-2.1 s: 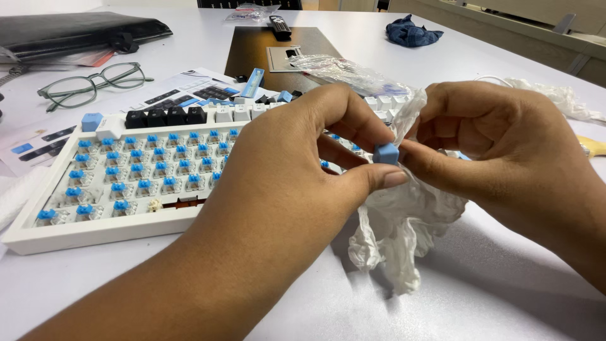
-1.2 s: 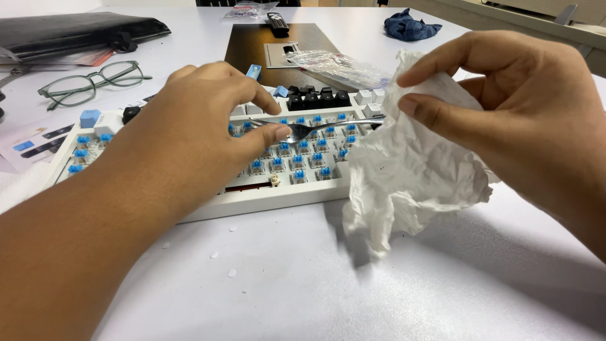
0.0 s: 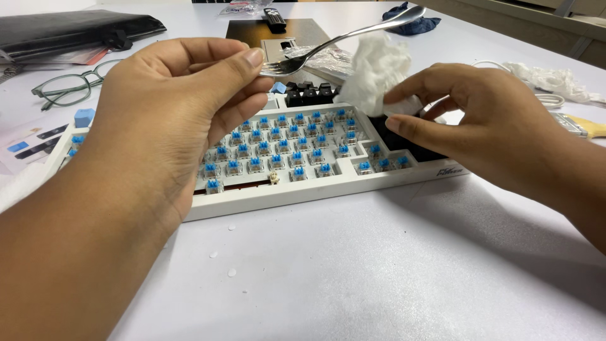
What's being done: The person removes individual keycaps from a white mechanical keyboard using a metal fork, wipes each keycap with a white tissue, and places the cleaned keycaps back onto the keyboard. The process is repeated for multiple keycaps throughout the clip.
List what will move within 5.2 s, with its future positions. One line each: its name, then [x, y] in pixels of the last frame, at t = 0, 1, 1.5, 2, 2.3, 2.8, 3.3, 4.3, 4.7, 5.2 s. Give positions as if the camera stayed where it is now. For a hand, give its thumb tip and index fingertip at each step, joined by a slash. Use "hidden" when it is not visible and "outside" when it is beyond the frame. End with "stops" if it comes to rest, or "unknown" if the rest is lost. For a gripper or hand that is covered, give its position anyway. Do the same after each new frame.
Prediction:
crumpled white tissue: [376, 74] [325, 74] stops
metal fork: [336, 40] [428, 71] [480, 57] [459, 62] [440, 55] [437, 53] [451, 51] [429, 87] [358, 72] [302, 110]
left hand: [249, 57]/[254, 63] [333, 123]/[324, 107] [357, 191]/[356, 165] [354, 196]/[357, 169] [356, 196]/[356, 171] [357, 193]/[359, 168] [355, 195]/[357, 170] [339, 140]/[332, 111] [269, 105]/[275, 96] [229, 118]/[239, 114]
right hand: [393, 126]/[391, 106] [454, 38]/[422, 66] outside/[497, 44] [469, 11]/[459, 55] [430, 50]/[432, 68] [431, 60]/[422, 81] [446, 56]/[433, 76] [399, 104]/[381, 101] [401, 88]/[390, 62] [354, 130]/[341, 92]

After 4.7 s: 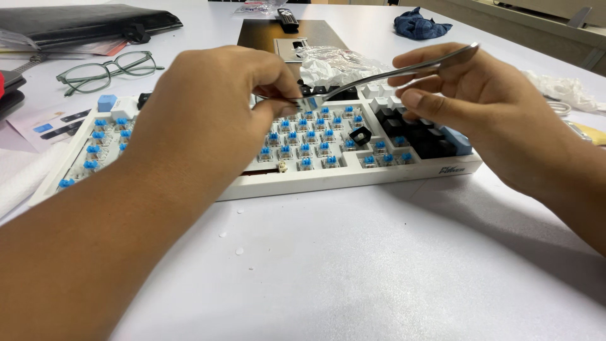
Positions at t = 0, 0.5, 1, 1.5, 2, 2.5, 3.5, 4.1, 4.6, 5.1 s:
crumpled white tissue: [339, 70] [339, 70] [362, 84] [364, 95] [368, 91] [400, 110] [378, 112] [390, 131] [398, 148] [397, 121]
metal fork: [374, 78] [317, 112] [314, 113] [247, 102] stops
black keycap: [360, 136] [360, 136] [360, 136] [371, 128] [382, 119] [388, 111] hidden [379, 118] [395, 132] hidden
left hand: [285, 106]/[292, 97] [245, 117]/[255, 113] [257, 118]/[255, 110] [307, 123]/[308, 92] [353, 155]/[349, 130] [383, 120]/[385, 109] [376, 118]/[370, 129] [378, 129]/[368, 126] [397, 146]/[386, 136] [406, 119]/[379, 134]
right hand: [413, 95]/[403, 70] [365, 133]/[353, 97] [396, 120]/[407, 100] [381, 159]/[368, 156] [395, 137]/[404, 92] [409, 135]/[406, 121] [404, 130]/[398, 109] [395, 131]/[374, 126] [397, 154]/[396, 152] [407, 132]/[413, 115]

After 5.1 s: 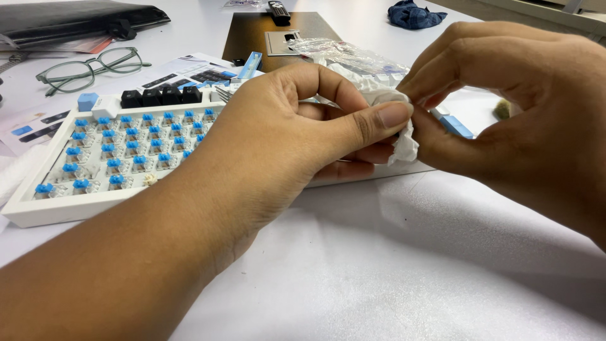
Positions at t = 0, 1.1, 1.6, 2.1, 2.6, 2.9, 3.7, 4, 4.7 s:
crumpled white tissue: [390, 109] [352, 87] [373, 89] [357, 101] [350, 84] [367, 89] [382, 91] [376, 86] [382, 110]
black keycap: hidden [374, 122] [394, 109] [389, 116] [385, 123] [380, 113] [382, 111] [371, 117] [357, 119]
left hand: [401, 107]/[373, 125] [386, 133]/[355, 118] [395, 112]/[372, 111] [404, 126]/[368, 117] [386, 132]/[353, 102] [367, 132]/[337, 108] [391, 125]/[368, 104] [384, 128]/[372, 110] [373, 139]/[396, 60]
right hand: [402, 121]/[408, 103] [388, 137]/[378, 126] [403, 122]/[410, 108] [399, 148]/[393, 137] [403, 140]/[380, 112] [395, 112]/[376, 127] [394, 127]/[395, 124] [395, 108]/[385, 133] [407, 121]/[405, 110]

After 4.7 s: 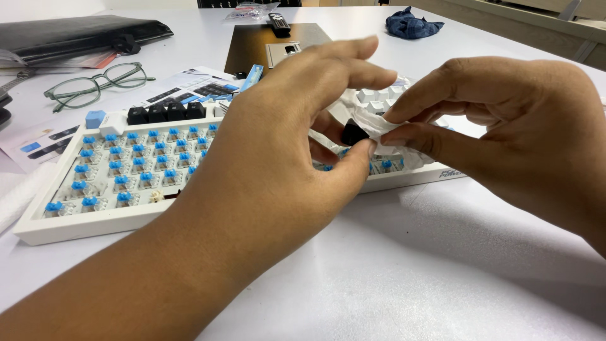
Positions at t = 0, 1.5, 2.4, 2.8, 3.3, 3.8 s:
crumpled white tissue: [379, 123] [387, 120] [409, 139] [444, 134] [413, 146] [423, 157]
black keycap: [354, 134] [365, 153] [355, 157] [363, 134] [362, 116] [379, 120]
left hand: [370, 153]/[391, 77] [386, 167]/[382, 110] [374, 171]/[385, 92] [381, 147]/[373, 107] [352, 98]/[359, 116] [372, 114]/[367, 121]
right hand: [404, 134]/[401, 123] [406, 107]/[379, 93] [419, 85]/[399, 85] [429, 87]/[415, 75] [415, 103]/[403, 96] [413, 118]/[405, 100]

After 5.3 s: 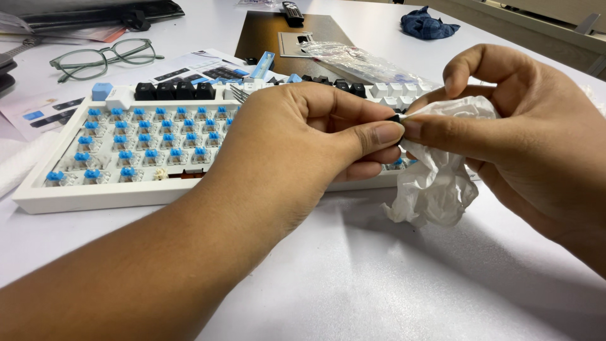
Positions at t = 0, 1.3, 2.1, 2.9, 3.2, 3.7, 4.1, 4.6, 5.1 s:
crumpled white tissue: [438, 166] [434, 169] [436, 169] [422, 186] [424, 180] [427, 202] [451, 157] [444, 169] [439, 173]
black keycap: [397, 123] [383, 138] [380, 143] [370, 155] [368, 140] [372, 165] [379, 154] [380, 158] [377, 150]
left hand: [385, 129]/[389, 122] [378, 132]/[377, 133] [370, 123]/[369, 151] [378, 173]/[362, 167] [378, 155]/[362, 151] [384, 177]/[374, 178] [378, 132]/[375, 178] [383, 132]/[372, 143] [390, 163]/[369, 154]
right hand: [423, 120]/[444, 93] [411, 130]/[436, 101] [402, 135]/[433, 102] [385, 164]/[389, 159] [390, 149]/[390, 142] [394, 171]/[395, 154] [407, 164]/[419, 134] [399, 180]/[402, 154] [398, 180]/[399, 153]

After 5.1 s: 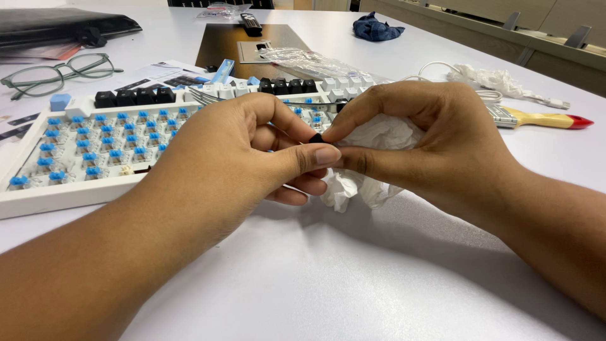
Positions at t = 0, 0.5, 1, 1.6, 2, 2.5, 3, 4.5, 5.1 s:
crumpled white tissue: [369, 156] [365, 165] [365, 164] [367, 165] [371, 159] [373, 163] [379, 159] [383, 168] [382, 151]
black keycap: [317, 140] [321, 141] [319, 138] [323, 134] [324, 146] [329, 146] [334, 146] [329, 127] [325, 119]
left hand: [328, 151]/[314, 146] [322, 153]/[314, 142] [319, 150]/[319, 143] [330, 144]/[318, 126] [325, 129]/[323, 139] [338, 132]/[327, 155] [330, 123]/[339, 167] [339, 131]/[326, 138] [323, 137]/[303, 140]
right hand: [335, 165]/[336, 142] [342, 157]/[340, 130] [339, 155]/[339, 141] [340, 151]/[340, 134] [345, 151]/[347, 135] [348, 150]/[350, 134] [351, 149]/[348, 132] [370, 126]/[356, 119] [363, 121]/[359, 109]

